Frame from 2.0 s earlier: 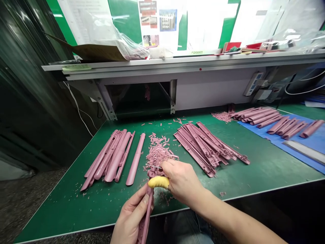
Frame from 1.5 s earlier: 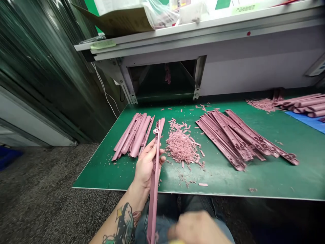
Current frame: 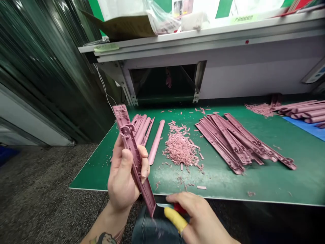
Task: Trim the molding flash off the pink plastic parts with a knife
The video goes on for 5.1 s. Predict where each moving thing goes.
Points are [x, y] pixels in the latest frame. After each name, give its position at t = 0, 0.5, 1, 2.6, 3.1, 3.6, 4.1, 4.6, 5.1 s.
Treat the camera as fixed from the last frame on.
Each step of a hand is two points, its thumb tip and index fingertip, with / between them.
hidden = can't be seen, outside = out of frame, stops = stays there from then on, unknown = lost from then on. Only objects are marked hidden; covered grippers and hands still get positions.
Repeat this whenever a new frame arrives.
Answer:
red-handled knife: [174, 207] [189, 197] [190, 210] [182, 184] [181, 174] [208, 173] [179, 198] [165, 217] [174, 209]
long pink plastic part: [135, 157] [103, 172] [137, 167] [157, 190] [149, 188] [159, 169] [153, 171] [156, 172] [152, 166]
left hand: [130, 149]/[134, 137] [138, 203]/[136, 154] unknown
right hand: [172, 209]/[166, 202] [170, 198]/[165, 199] [165, 217]/[167, 206] [181, 184]/[185, 189] [177, 174]/[182, 178] [198, 166]/[191, 171] [149, 230]/[168, 211] [153, 230]/[168, 223] [175, 228]/[165, 208]

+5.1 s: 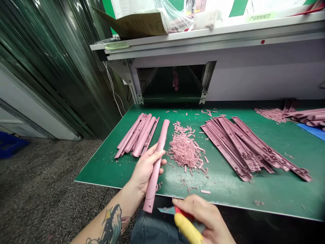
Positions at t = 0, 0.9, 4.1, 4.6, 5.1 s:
red-handled knife: [178, 212] [241, 149] [200, 167] [187, 163] [180, 209]
long pink plastic part: [156, 166] [243, 154] hidden hidden hidden
long pink plastic part: hidden [160, 144] hidden hidden [158, 174]
left hand: [164, 152]/[161, 145] [170, 126]/[167, 124] unknown
right hand: [179, 232]/[169, 210] [246, 148]/[246, 145] [200, 170]/[191, 174] [183, 169]/[193, 174] [178, 232]/[178, 207]

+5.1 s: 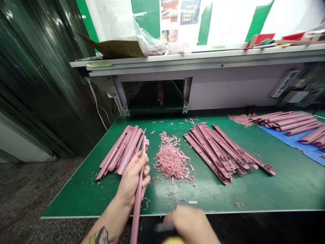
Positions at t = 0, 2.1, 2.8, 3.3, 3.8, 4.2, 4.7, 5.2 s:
red-handled knife: [165, 227] outside [162, 221] [191, 214] [174, 214] [164, 214] [168, 213] [166, 202]
long pink plastic part: [139, 193] hidden [33, 218] [125, 200] [116, 186] [111, 181] [139, 223] [140, 217]
right hand: outside/[164, 225] outside [159, 221]/[155, 220] [159, 227]/[163, 227] [163, 241]/[164, 209] [159, 215]/[170, 217] [164, 220]/[170, 210] [162, 200]/[165, 206]

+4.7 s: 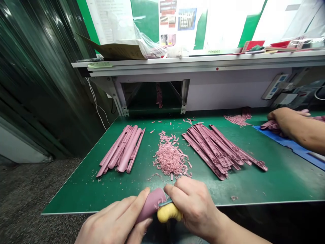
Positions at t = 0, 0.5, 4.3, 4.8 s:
red-handled knife: [169, 201] [167, 193] outside [167, 195]
long pink plastic part: hidden hidden [146, 191] [150, 196]
left hand: [144, 221]/[151, 195] [153, 207]/[154, 182] [146, 153]/[149, 157] [152, 161]/[154, 160]
right hand: [166, 205]/[171, 200] [163, 191]/[166, 197] outside [168, 200]/[164, 190]

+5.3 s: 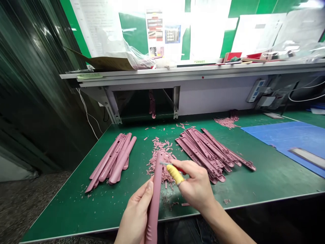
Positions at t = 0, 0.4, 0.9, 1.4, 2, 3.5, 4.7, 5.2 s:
red-handled knife: [172, 165] [166, 173] [163, 177] [162, 178] [162, 179] [173, 217] [162, 202] [160, 212]
long pink plastic part: [154, 207] [150, 210] [149, 228] [130, 216] [149, 209] [89, 201] [113, 179] [123, 220]
left hand: [156, 182]/[158, 177] [156, 189]/[155, 186] [156, 193]/[157, 182] [134, 161]/[135, 158] [146, 199]/[150, 187] [103, 221]/[124, 206] [124, 198]/[152, 194] [131, 224]/[145, 198]
right hand: [174, 169]/[170, 162] [168, 179]/[164, 179] [158, 184]/[170, 188] outside [154, 183]/[164, 197] [152, 225]/[150, 227] [150, 221]/[164, 206] [165, 206]/[172, 215]

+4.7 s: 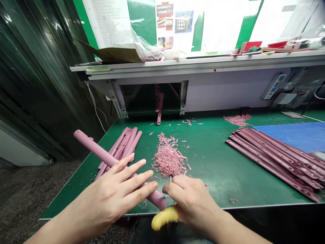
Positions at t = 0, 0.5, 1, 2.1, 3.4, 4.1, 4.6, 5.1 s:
red-handled knife: [168, 195] [166, 205] [167, 195] hidden [165, 231] [226, 170] [187, 127] hidden
long pink plastic part: [121, 169] [132, 207] [143, 204] hidden [141, 181] [209, 151] [223, 133] hidden
long pink plastic part: [160, 109] [160, 109] [160, 109] [160, 109] [160, 109] [160, 109] [154, 114] hidden
left hand: [131, 188]/[159, 187] [138, 213]/[152, 190] [147, 211]/[155, 184] unknown
right hand: [156, 212]/[169, 199] [172, 199]/[178, 209] [165, 193]/[175, 199] outside/[161, 215] outside/[156, 231] [215, 173]/[211, 167] [177, 125]/[176, 115] unknown

